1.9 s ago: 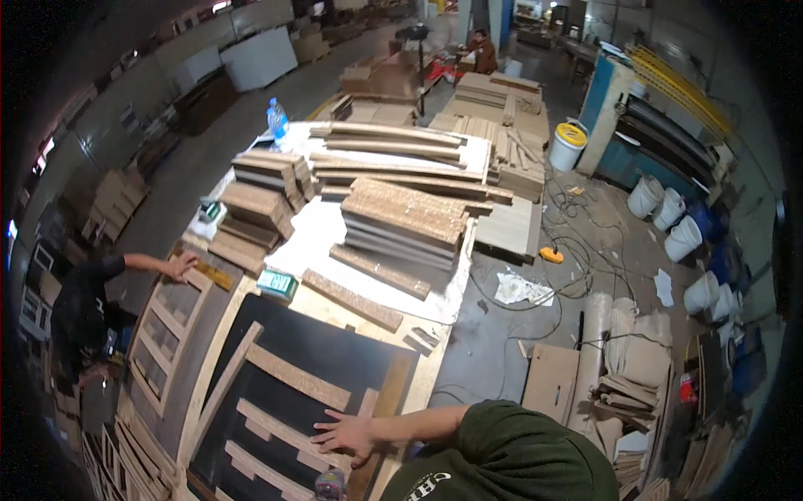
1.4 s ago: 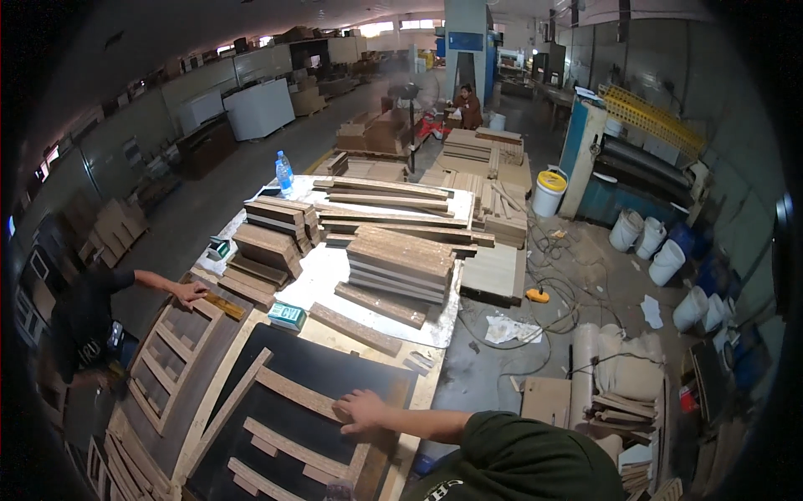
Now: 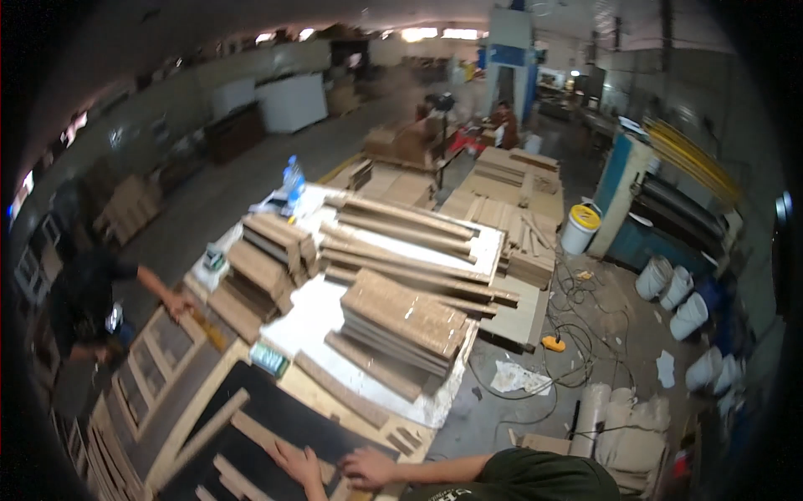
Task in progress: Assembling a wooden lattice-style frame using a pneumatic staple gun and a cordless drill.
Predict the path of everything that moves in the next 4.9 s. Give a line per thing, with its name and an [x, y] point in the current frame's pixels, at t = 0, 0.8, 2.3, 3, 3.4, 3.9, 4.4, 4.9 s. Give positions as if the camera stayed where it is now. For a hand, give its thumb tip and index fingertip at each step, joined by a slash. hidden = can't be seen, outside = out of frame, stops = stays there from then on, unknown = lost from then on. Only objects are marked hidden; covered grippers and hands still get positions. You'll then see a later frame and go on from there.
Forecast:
left hand: [307, 450]/[275, 441] [311, 453]/[274, 453] [304, 449]/[266, 451] [311, 447]/[271, 455] stops

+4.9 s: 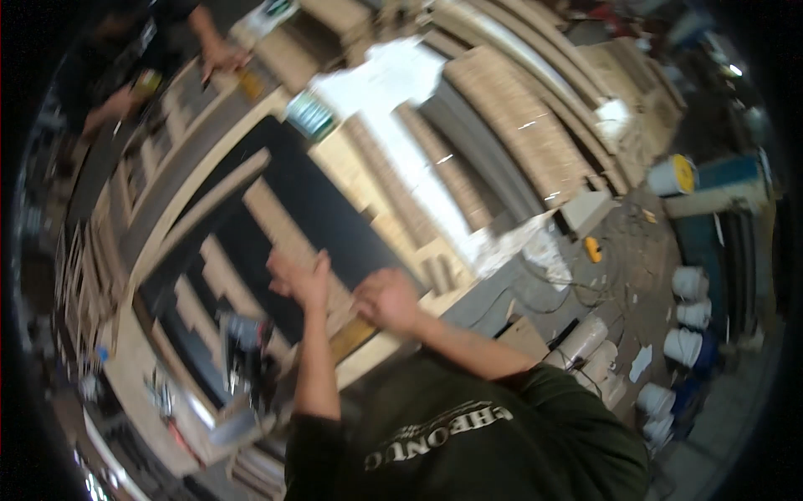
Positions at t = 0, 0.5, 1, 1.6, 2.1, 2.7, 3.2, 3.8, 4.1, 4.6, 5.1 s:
gray and red pneumatic staple gun: [246, 351] [246, 351] [246, 351] [246, 351] [246, 351] [246, 351] [247, 340] [276, 335] [288, 332] [259, 317] [257, 323]
left hand: [325, 254]/[274, 253] [326, 261]/[279, 255] [328, 256]/[279, 249] [299, 326]/[277, 309] [336, 271]/[294, 268] [327, 275]/[285, 272] [268, 352]/[232, 339] [285, 357]/[274, 347] [286, 351]/[276, 331] [268, 338]/[246, 314] [327, 265]/[297, 246]
right hand: [360, 307]/[363, 299] [361, 308]/[362, 300] [356, 288]/[350, 269] [325, 262]/[323, 241] [362, 306]/[360, 296] [356, 301]/[358, 290] [315, 268]/[324, 246] [316, 271]/[322, 245] [321, 274]/[329, 253] [358, 310]/[359, 301] [356, 311]/[357, 300]

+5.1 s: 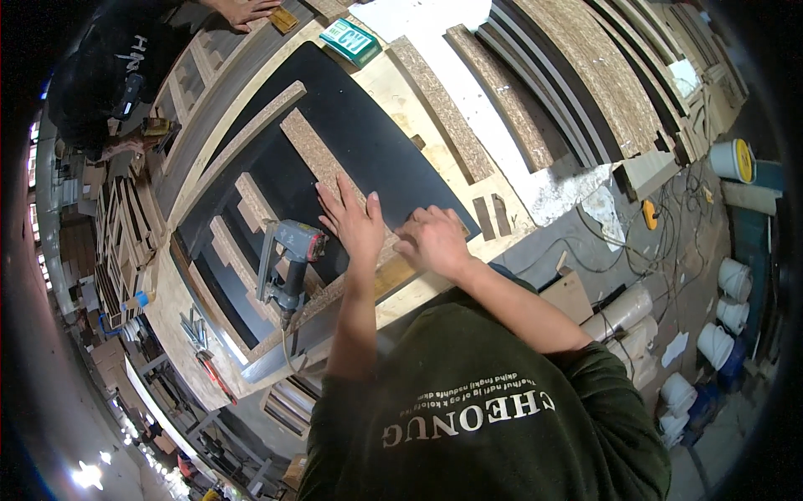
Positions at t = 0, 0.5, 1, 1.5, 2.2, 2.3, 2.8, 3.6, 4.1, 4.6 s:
gray and red pneumatic staple gun: [291, 257] [291, 257] [291, 257] [294, 251] [335, 273] [336, 271] [340, 268] [349, 262] [329, 295] [226, 372]
left hand: [372, 194]/[339, 174] [371, 193]/[339, 172] [371, 208]/[317, 188] [309, 267]/[281, 241] [336, 297]/[331, 275] [339, 297]/[335, 274] [345, 288]/[339, 273] [351, 284]/[342, 273] [336, 318]/[323, 302] [248, 371]/[239, 374]
right hand: [400, 246]/[402, 234] [393, 226]/[396, 210] [354, 193]/[357, 129] [354, 200]/[351, 130] unknown

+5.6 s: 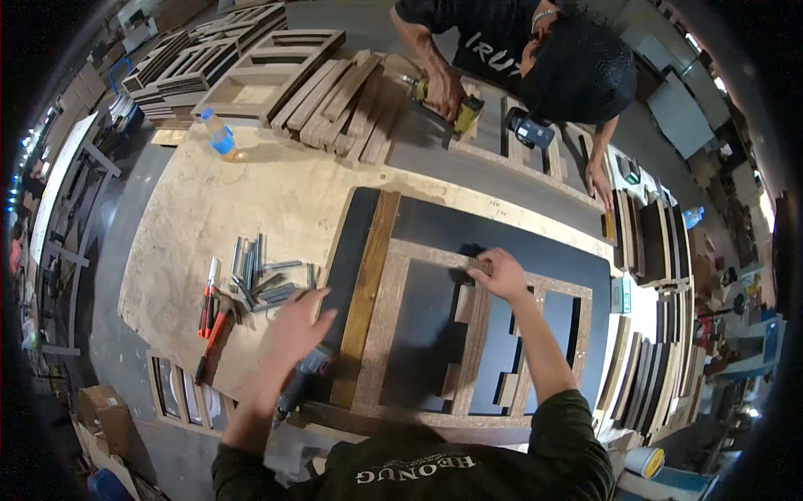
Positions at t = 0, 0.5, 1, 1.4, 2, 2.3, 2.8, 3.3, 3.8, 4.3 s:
gray and red pneumatic staple gun: [305, 373] [305, 373] [306, 357] [341, 272] [409, 225] [410, 230] [420, 232] [401, 242] [379, 413] [404, 384]
left hand: [324, 318]/[315, 295] [388, 302]/[363, 265] [312, 373]/[287, 348] [304, 311]/[298, 294] [356, 255]/[350, 247] [358, 258]/[349, 248] [364, 258]/[357, 248] [343, 270]/[339, 248] [331, 406]/[326, 386] [335, 383]/[326, 369]
right hand: [475, 273]/[483, 258] [411, 267]/[417, 247] [405, 270]/[415, 245] [401, 271]/[413, 248] [401, 274]/[412, 251] [400, 273]/[412, 250] [399, 282]/[413, 250] [395, 277]/[410, 246] [424, 269]/[433, 242] [466, 283]/[464, 255]

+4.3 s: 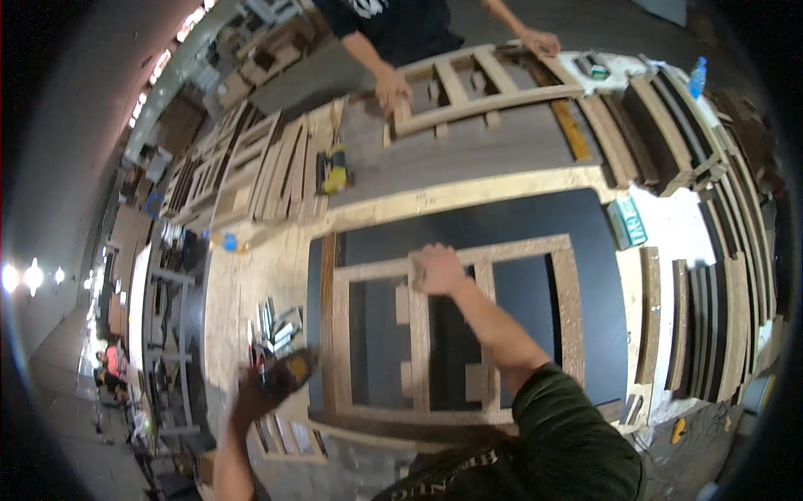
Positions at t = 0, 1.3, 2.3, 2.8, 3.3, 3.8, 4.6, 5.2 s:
gray and red pneumatic staple gun: [282, 376] [388, 271] [380, 275] [397, 269] [390, 305] [407, 384] [395, 380] [386, 389]
left hand: [284, 383]/[276, 374] [380, 287]/[380, 270] [376, 292]/[374, 278] [391, 283]/[388, 273] [386, 325]/[377, 310] [405, 399]/[396, 383] [394, 399]/[381, 384] [379, 398]/[374, 394]
right hand: [421, 282]/[413, 256] [431, 282]/[429, 260] [432, 281]/[430, 255] [434, 278]/[430, 257] [431, 282]/[429, 254] [467, 307]/[461, 276] [522, 280]/[521, 250] [499, 272]/[502, 244]

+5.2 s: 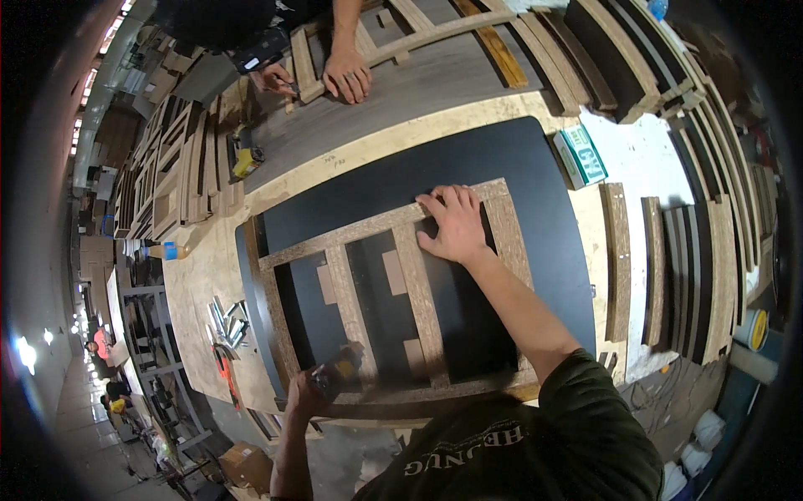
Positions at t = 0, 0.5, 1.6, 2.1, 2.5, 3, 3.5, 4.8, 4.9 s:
gray and red pneumatic staple gun: [336, 372] [335, 239] [357, 234] [365, 230] [359, 231] [423, 203] [435, 192] [457, 189] [457, 189]
left hand: [331, 383]/[326, 379] [344, 266]/[329, 244] [355, 253]/[343, 235] [367, 250]/[358, 234] [364, 252]/[361, 234] [419, 227]/[419, 213] [433, 216]/[430, 201] [454, 215]/[452, 198] [454, 215]/[452, 199]
right hand: [425, 232]/[423, 199] [423, 236]/[423, 204] [424, 236]/[424, 203] [423, 236]/[423, 203] [421, 236]/[424, 201] [499, 222]/[505, 196] [500, 220]/[505, 205] [497, 216]/[498, 182] unknown

